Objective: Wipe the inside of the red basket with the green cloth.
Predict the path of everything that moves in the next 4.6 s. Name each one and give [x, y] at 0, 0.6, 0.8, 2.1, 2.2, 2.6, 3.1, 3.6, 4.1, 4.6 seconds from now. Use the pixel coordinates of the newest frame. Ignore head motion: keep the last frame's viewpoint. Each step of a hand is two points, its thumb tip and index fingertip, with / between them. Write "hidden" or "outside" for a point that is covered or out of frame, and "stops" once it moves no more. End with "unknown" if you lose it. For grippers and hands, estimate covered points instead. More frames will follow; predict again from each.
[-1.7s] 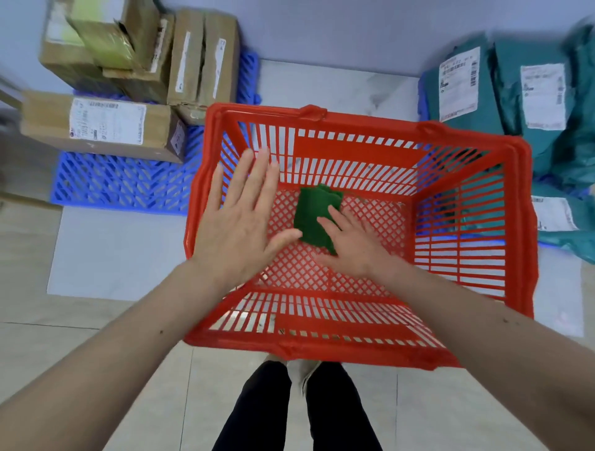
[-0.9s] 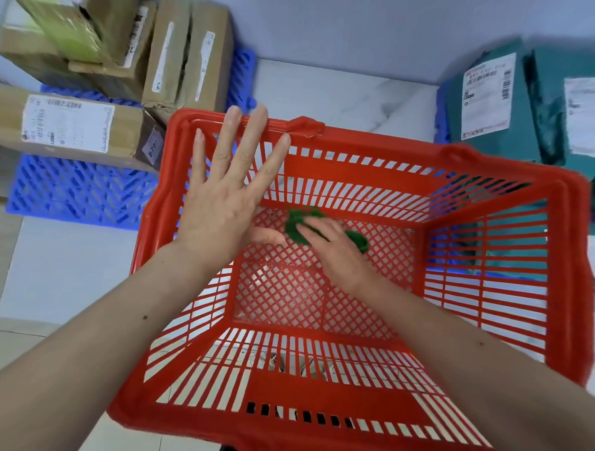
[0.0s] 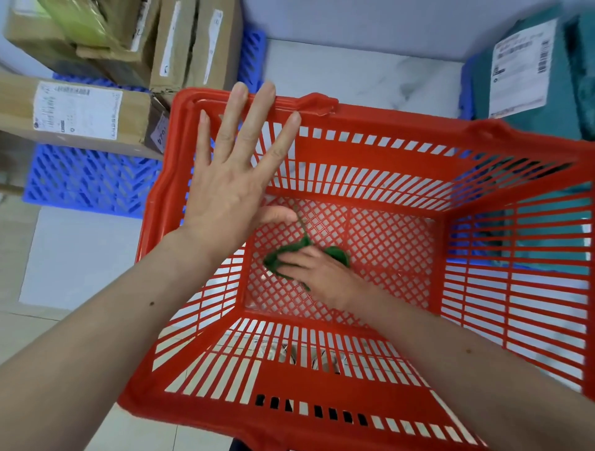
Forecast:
green cloth: [303, 257] [385, 235] [312, 220] [399, 235] [414, 238] [398, 294] [393, 295] [379, 252] [305, 237] [309, 287]
left hand: [295, 216]/[289, 113] [298, 215]/[290, 115] [301, 212]/[290, 115] [414, 212]/[454, 116] [411, 213]/[454, 117] [418, 217]/[462, 120] [425, 221]/[464, 121] [331, 209]/[345, 101] [333, 200]/[342, 101] [329, 202]/[344, 101]
right hand: [307, 278]/[276, 262] [379, 255]/[380, 212] [302, 241]/[280, 208] [410, 262]/[404, 225] [425, 266]/[423, 229] [386, 311]/[400, 303] [362, 311]/[385, 297] [354, 274]/[362, 240] [325, 249]/[297, 224] [325, 312]/[304, 298]

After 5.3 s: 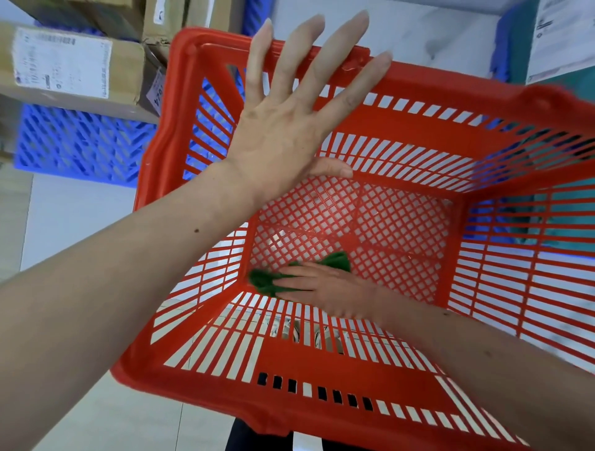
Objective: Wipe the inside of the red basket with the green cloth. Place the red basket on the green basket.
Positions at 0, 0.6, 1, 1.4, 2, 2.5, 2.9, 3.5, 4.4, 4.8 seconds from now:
red plastic basket: [353, 242] [353, 242] [353, 242] [353, 242] [353, 242] [353, 242] [350, 242] [349, 237] [355, 233] [334, 231]
green cloth: [296, 275] [300, 277] [302, 207] [358, 225] [371, 273] [531, 324] [591, 294] outside outside outside
left hand: [357, 166]/[371, 49] [359, 166]/[375, 51] [362, 165]/[376, 51] [361, 164]/[377, 49] [353, 180]/[377, 50] [246, 276]/[195, 167] [160, 245]/[125, 166] [147, 248]/[105, 165] [71, 244]/[9, 200] outside
right hand: [312, 291]/[281, 289] [329, 286]/[295, 287] [312, 220]/[286, 205] [365, 248]/[342, 224] [398, 281]/[373, 269] [551, 365]/[550, 329] [589, 319]/[583, 307] outside outside outside

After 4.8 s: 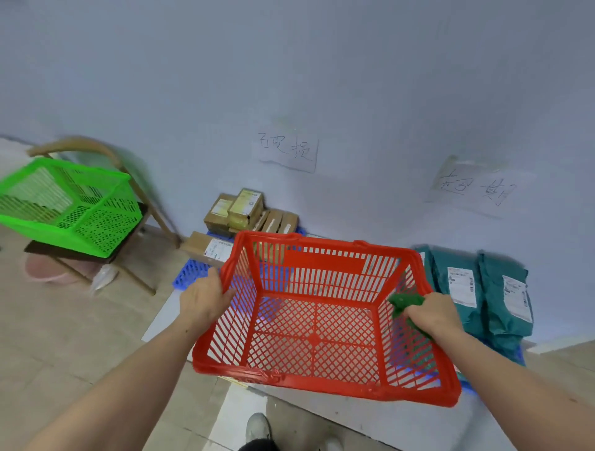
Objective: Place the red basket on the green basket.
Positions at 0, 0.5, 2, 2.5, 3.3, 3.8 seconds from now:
red plastic basket: [316, 331] [238, 295] [33, 182] [54, 189] [75, 209] [90, 225]
green cloth: [407, 303] [302, 249] [40, 130] [56, 147] [78, 166] [95, 189]
left hand: [235, 284]/[218, 282] [107, 274]/[85, 271] outside outside outside [0, 187]/[8, 181]
right hand: [404, 312]/[414, 313] [297, 255]/[313, 254] [29, 130]/[54, 136] [49, 148]/[64, 156] [71, 170]/[78, 175] [87, 193]/[94, 194]

